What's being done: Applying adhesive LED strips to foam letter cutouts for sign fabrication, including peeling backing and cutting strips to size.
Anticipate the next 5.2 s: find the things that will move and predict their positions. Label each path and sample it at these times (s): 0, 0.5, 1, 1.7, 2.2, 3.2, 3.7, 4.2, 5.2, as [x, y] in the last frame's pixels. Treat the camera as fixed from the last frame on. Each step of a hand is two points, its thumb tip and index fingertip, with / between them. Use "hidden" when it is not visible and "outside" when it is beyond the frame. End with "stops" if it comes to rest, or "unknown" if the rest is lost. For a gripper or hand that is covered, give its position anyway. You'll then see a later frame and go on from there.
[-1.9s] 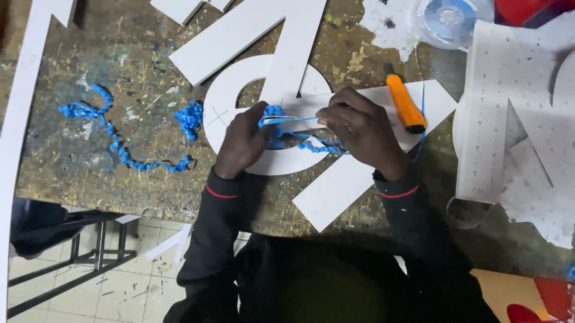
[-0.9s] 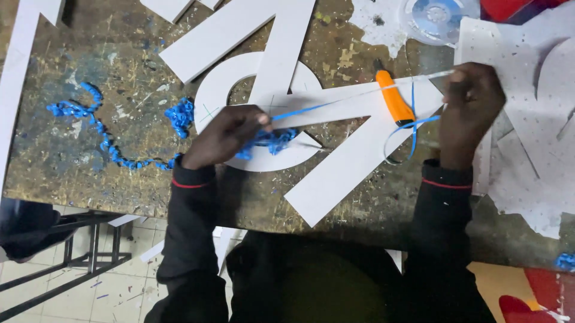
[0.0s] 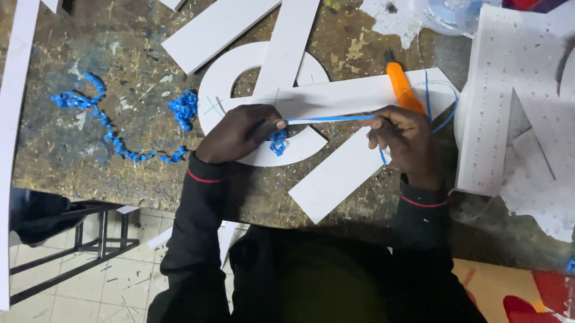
white LED strip with blue backing: [331, 118] [336, 117] [342, 120] [351, 116] [463, 66] [375, 112] [376, 112] [370, 154] [362, 133]
crumpled blue backing tape: [279, 142] [280, 141] [286, 146] [287, 155] [227, 107] hidden hidden hidden hidden
left hand: [283, 119]/[284, 126] [283, 115]/[292, 111] [302, 124]/[306, 118] [298, 135]/[302, 137] [187, 92]/[190, 98] unknown
right hand: [372, 120]/[362, 120] [375, 128]/[368, 126] [378, 124]/[368, 127] [396, 103]/[383, 110] [512, 95]/[499, 101] [382, 122]/[376, 119] [389, 128]/[379, 124] [384, 171]/[376, 121] [371, 123]/[367, 117]

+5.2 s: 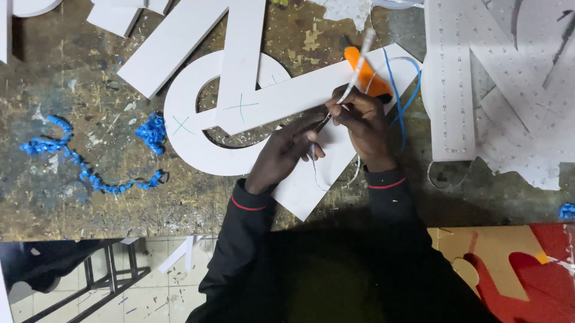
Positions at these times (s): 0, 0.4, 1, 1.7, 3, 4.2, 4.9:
white LED strip with blue backing: [325, 121] [318, 117] [322, 115] [451, 155] [355, 125] [367, 154] [327, 141]
orange utility knife: [367, 74] [367, 74] [367, 74] [367, 74] [349, 72] [330, 71] [341, 20]
left hand: [317, 135]/[326, 116] [306, 120]/[311, 111] [312, 116]/[310, 115] [248, 81]/[238, 62] [340, 87]/[348, 60] [336, 116]/[333, 89] [301, 121]/[287, 84]
right hand: [333, 109]/[329, 104] [335, 111]/[330, 109] [335, 112]/[330, 107] [552, 111]/[549, 108] [358, 91]/[352, 92] [366, 90]/[361, 90] [351, 102]/[347, 104]

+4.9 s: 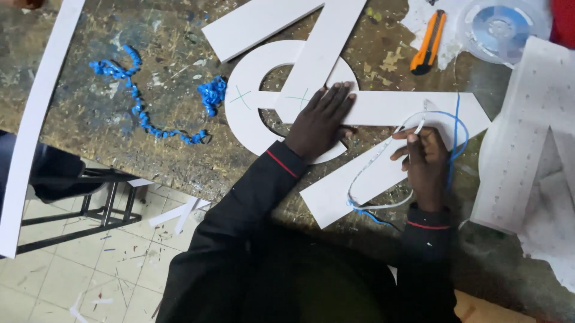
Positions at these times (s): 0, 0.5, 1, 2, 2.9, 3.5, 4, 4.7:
white LED strip with blue backing: [373, 161] [371, 166] [377, 165] [397, 210] [457, 222] [436, 187] [394, 173] [395, 169]
white foam letter M: [328, 106] [333, 99] [347, 101] [345, 103] [322, 116] [323, 114] [320, 121] [308, 120]
left hand: [353, 133]/[355, 94] [346, 123]/[342, 76] [374, 121]/[361, 82] [336, 137]/[342, 111] [430, 141]/[433, 108] [399, 190]/[421, 149] [330, 222]/[333, 177] [292, 228]/[266, 180]
right hand: [412, 133]/[407, 134] [400, 141]/[395, 145] [403, 144]/[399, 148] [454, 155]/[448, 150] outside/[574, 221] [446, 158]/[437, 157] [397, 152]/[393, 151] [403, 154]/[397, 144]

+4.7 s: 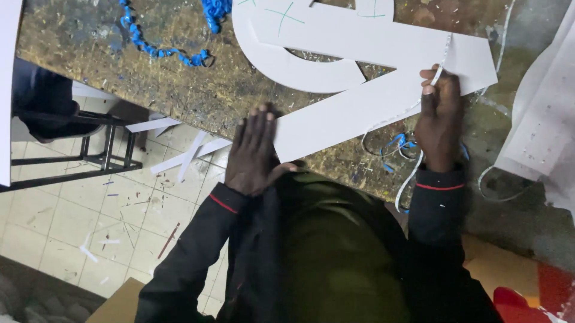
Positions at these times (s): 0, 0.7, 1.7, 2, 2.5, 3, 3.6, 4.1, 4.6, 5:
white LED strip with blue backing: [418, 106] [297, 125] [298, 120] [291, 127] [285, 133] [281, 135] [283, 133] [286, 133] [287, 133] [307, 126]
white foam letter M: [328, 31] [323, 25] [349, 49] stops
left hand: [298, 169]/[272, 115] [282, 151]/[258, 107] [285, 129]/[283, 129] [271, 124]/[273, 123] [268, 130]/[262, 127] [268, 132]/[262, 127] [271, 131]/[262, 124] [275, 131]/[263, 125] [274, 130]/[272, 129] [274, 135]/[275, 135]
right hand: [431, 87]/[425, 76] [300, 122]/[296, 127] [307, 124]/[303, 95] [305, 127]/[310, 129] [299, 129]/[302, 135] [296, 131]/[299, 136] [293, 130]/[299, 136] [298, 136]/[305, 139] [296, 129]/[302, 132] [321, 118]/[325, 115]

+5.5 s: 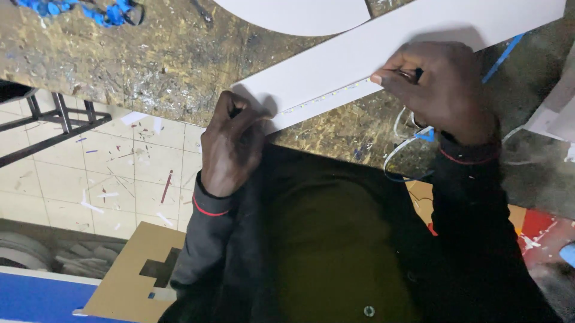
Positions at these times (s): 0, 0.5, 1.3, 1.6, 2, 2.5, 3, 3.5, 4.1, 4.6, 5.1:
white LED strip with blue backing: [332, 93] [331, 92] [343, 91] [359, 93] [413, 67] [412, 65] [396, 56] [407, 43] [331, 24] [345, 13] [330, 12]
white foam letter M: [395, 36] [395, 36] [395, 36] [395, 36] [395, 36] outside outside outside outside outside outside
left hand: [257, 126]/[268, 117] [262, 121]/[268, 116] [287, 130]/[294, 114] [334, 127]/[350, 94] [351, 112]/[368, 84] [350, 111]/[362, 84] [338, 98]/[337, 78] [331, 75]/[343, 58] [268, 31]/outside [279, 27]/outside [269, 21]/outside
right hand: [375, 77]/[381, 72] [371, 74]/[387, 80] [368, 77]/[388, 84] [370, 82]/[383, 84] [454, 52]/[453, 59] [450, 47]/[451, 45] [439, 48]/[441, 42] [443, 38]/[443, 40] [398, 43]/[389, 44] [408, 32]/[410, 37] [409, 32]/[415, 51]

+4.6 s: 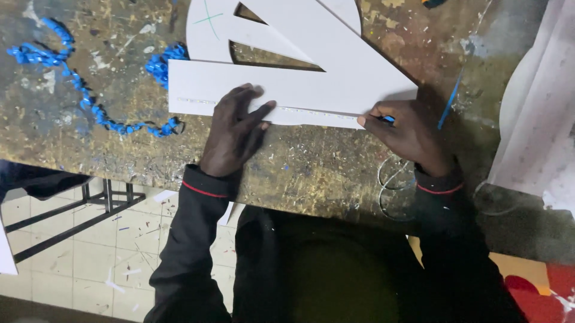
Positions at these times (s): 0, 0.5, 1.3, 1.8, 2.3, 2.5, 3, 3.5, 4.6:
white LED strip with blue backing: [314, 114] [305, 114] [295, 119] [299, 109] [299, 110] [319, 113] [300, 112] [309, 113] [294, 107]
white foam letter M: [323, 36] [336, 56] [336, 56] [336, 56] [336, 56] [336, 56] [343, 65] [279, 57] [284, 60]
left hand: [271, 127]/[276, 104] [265, 123]/[260, 106] [259, 121]/[241, 104] [261, 119]/[239, 101] [272, 121]/[250, 100] [333, 144]/[315, 112] [355, 154]/[355, 122] [287, 129]/[287, 106] [307, 139]/[307, 110]
right hand: [362, 120]/[365, 123] [364, 120]/[371, 132] [364, 132]/[373, 145] [360, 116]/[370, 116] [359, 117]/[368, 119] [358, 119]/[368, 120] [369, 114]/[383, 123] [432, 141]/[435, 148] [343, 127]/[336, 121]

